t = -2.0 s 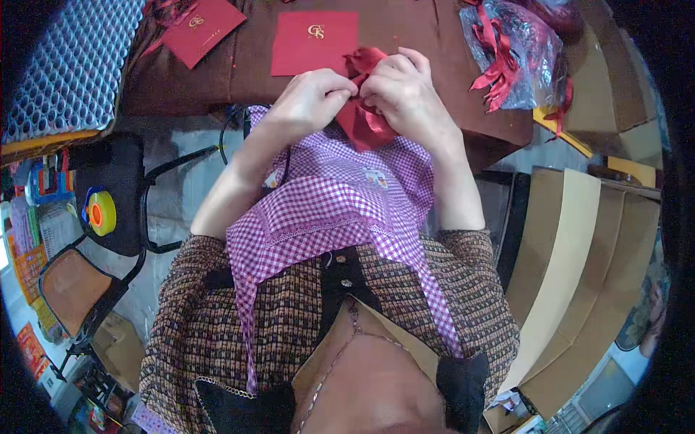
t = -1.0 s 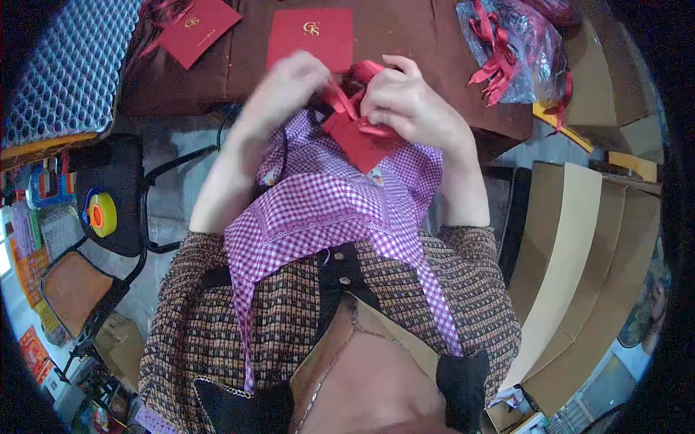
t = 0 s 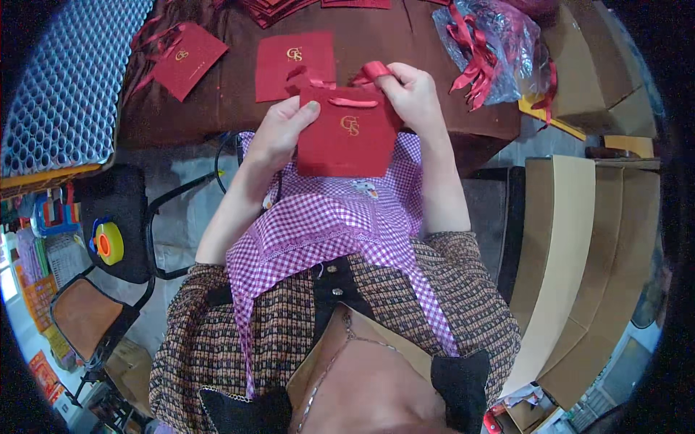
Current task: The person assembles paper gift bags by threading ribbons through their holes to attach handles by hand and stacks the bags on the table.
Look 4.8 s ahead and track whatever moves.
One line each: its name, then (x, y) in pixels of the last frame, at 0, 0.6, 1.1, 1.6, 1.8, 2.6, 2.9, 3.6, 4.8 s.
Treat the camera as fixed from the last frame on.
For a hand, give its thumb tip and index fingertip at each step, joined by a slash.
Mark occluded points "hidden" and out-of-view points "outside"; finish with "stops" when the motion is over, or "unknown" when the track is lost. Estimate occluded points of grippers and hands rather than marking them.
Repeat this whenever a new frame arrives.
red paper gift bag with gold logo: (347, 132) (242, 76) (196, 56) (174, 60) stops
red paper gift bag with gold logo: (294, 64) (294, 64) (294, 64) (294, 64) (294, 64) (303, 64) (302, 68) (340, 97) (346, 102)
red satin ribbon: (367, 78) (214, 46) (171, 47) (154, 47) stops
red satin ribbon: hidden hidden hidden hidden hidden hidden (467, 52) (415, 61) (407, 49)
left hand: (315, 104)/(329, 100) (186, 74)/(193, 66) (164, 65)/(148, 73) (220, 57)/(209, 42) (226, 60)/(210, 44) (294, 54)/(289, 35) (292, 58)/(285, 33) (324, 87)/(325, 72) (329, 96)/(334, 65)
right hand: (374, 79)/(374, 77) (397, 88)/(387, 89) (393, 95)/(387, 95) (387, 94)/(381, 95) (387, 97)/(383, 95) (457, 97)/(455, 89) (455, 70)/(454, 63) (353, 81)/(354, 75) (354, 78)/(361, 76)

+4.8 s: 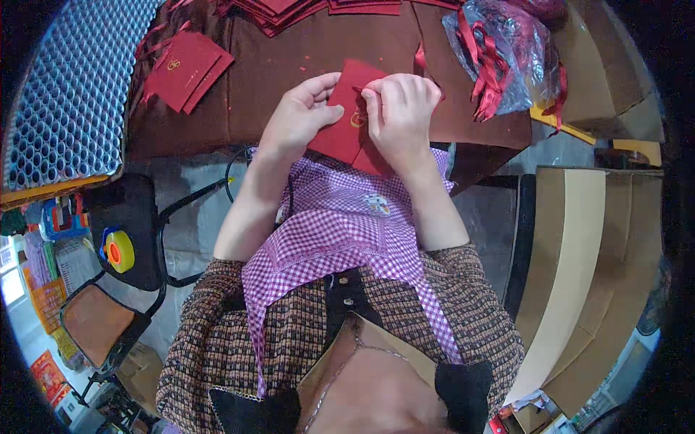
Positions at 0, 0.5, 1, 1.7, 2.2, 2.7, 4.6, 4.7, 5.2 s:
red paper gift bag with gold logo: (358, 119) (357, 121) (356, 125) (357, 130) (357, 132) (357, 136) (361, 135) (360, 138) (363, 143)
red satin ribbon: (420, 62) (419, 62) (418, 62) (418, 64) (419, 67) (418, 69) (387, 110) (393, 105) (391, 104)
left hand: (341, 109)/(345, 77) (342, 107)/(347, 80) (345, 111)/(349, 85) (346, 115)/(351, 89) (346, 117)/(351, 91) (348, 121)/(350, 95) (327, 125)/(322, 118) (326, 124)/(321, 119) (317, 135)/(325, 128)

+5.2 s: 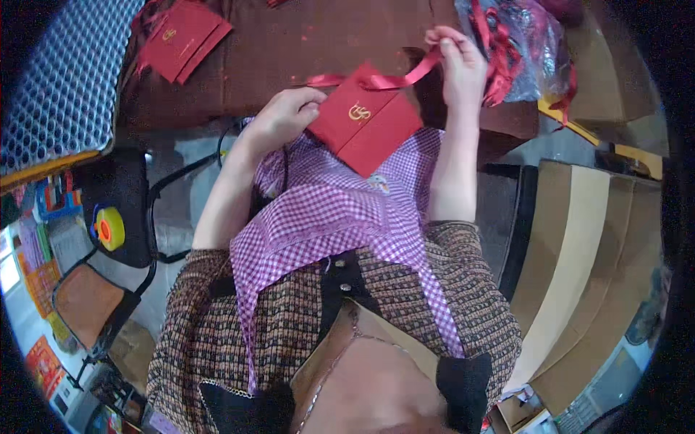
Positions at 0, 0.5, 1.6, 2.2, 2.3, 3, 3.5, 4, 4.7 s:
red paper gift bag with gold logo: (364, 118) (367, 88) (369, 81) (372, 81) (371, 82) (367, 79) (368, 79) (372, 77) (370, 110)
red satin ribbon: (395, 81) (367, 63) (370, 55) (373, 57) (373, 58) (372, 53) (372, 54) (376, 54) (351, 64)
left hand: (316, 109)/(324, 102) (325, 94)/(330, 84) (330, 90)/(331, 78) (331, 92)/(332, 79) (332, 94)/(333, 81) (332, 95)/(333, 79) (334, 95)/(334, 79) (335, 95)/(336, 81) (340, 105)/(353, 96)
right hand: (442, 40)/(436, 30) (380, 96)/(377, 90) (349, 94)/(359, 93) (351, 99)/(358, 96) (350, 100)/(358, 97) (358, 88)/(365, 85) (352, 98)/(357, 93) (357, 97)/(356, 85) (372, 92)/(369, 86)

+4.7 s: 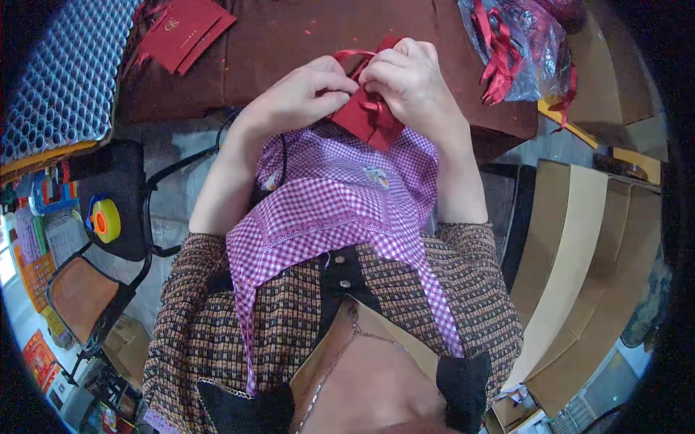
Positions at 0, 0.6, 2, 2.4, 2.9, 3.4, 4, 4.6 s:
red paper gift bag with gold logo: (371, 104) (366, 104) (353, 121) (350, 115) (325, 84) (342, 80) (330, 98) (335, 95)
red satin ribbon: (354, 58) (356, 57) (366, 84) (362, 74) (339, 42) (352, 40) (323, 40) (309, 31)
left hand: (342, 98)/(354, 90) (343, 94)/(343, 92) (326, 88)/(338, 85) (323, 83)/(335, 78) (288, 41)/(306, 39) (316, 45)/(327, 24) (308, 60)/(303, 56) (298, 80)/(309, 55)
right hand: (374, 86)/(371, 80) (380, 92)/(375, 87) (401, 81)/(389, 79) (407, 73)/(400, 71) (350, 126)/(349, 89) (340, 152)/(354, 71) (461, 77)/(455, 63) (488, 75)/(485, 68)

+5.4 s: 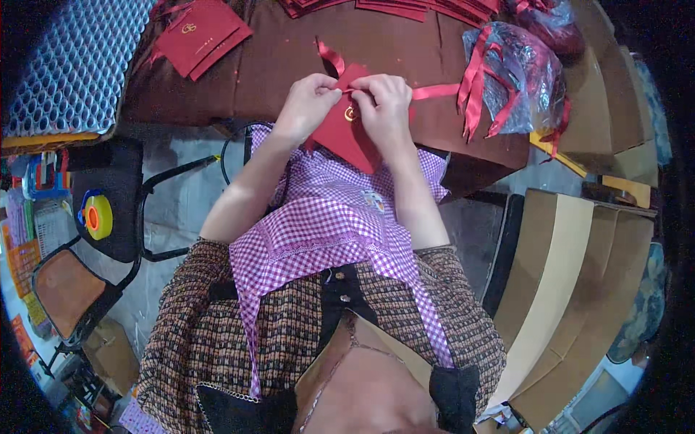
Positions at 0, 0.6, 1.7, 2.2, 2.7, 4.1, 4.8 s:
red paper gift bag with gold logo: (354, 123) (355, 122) (358, 131) (354, 132) (354, 134) (370, 128) (371, 124)
red satin ribbon: (331, 58) (332, 59) (347, 72) (348, 75) (346, 80) (360, 56) (369, 69)
red satin ribbon: (432, 92) (434, 92) (437, 94) (435, 93) (434, 94) (370, 86) (395, 109)
left hand: (338, 93)/(335, 85) (340, 94)/(338, 86) (340, 100)/(346, 92) (349, 108)/(352, 95) (342, 101)/(340, 100) (304, 84)/(302, 70) (331, 111)/(321, 106)
right hand: (357, 93)/(358, 86) (359, 91)/(366, 88) (367, 96)/(360, 86) (367, 102)/(361, 97) (368, 103)/(362, 98) (380, 81)/(376, 74) (413, 141)/(427, 123)

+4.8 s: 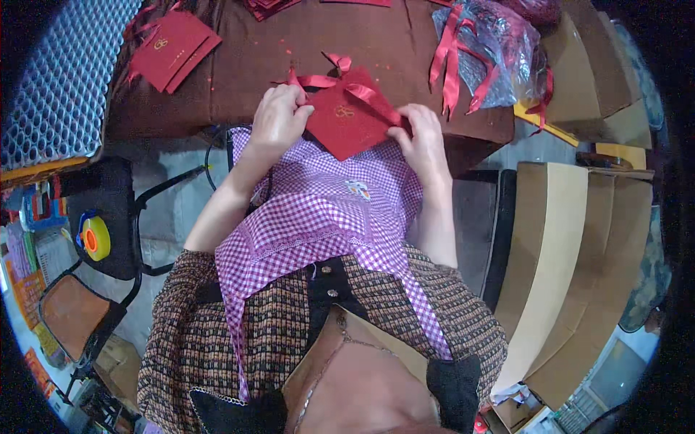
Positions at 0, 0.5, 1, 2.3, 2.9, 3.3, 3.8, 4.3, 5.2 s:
red paper gift bag with gold logo: (347, 116) (336, 111) (336, 105) (333, 98) (336, 92) (334, 92) (334, 90) (336, 87) (340, 81)
red satin ribbon: (339, 62) (342, 62) (317, 50) (295, 39) (295, 40) stops
red satin ribbon: (369, 98) (378, 94) (365, 56) (328, 59) (332, 61) (330, 60) (330, 59) (331, 59) (336, 57)
left hand: (307, 108)/(296, 104) (300, 96)/(287, 94) (292, 89)/(287, 81) (292, 97)/(294, 86) (296, 100)/(301, 87) (298, 99)/(301, 84) (301, 100)/(303, 86) (304, 100)/(302, 85) (304, 96)/(303, 82)
right hand: (392, 128)/(404, 108) (435, 114)/(426, 104) (421, 53)/(410, 46) (328, 86)/(326, 79) (313, 91)/(316, 86) (309, 94)/(314, 88) (310, 95)/(316, 88) stops

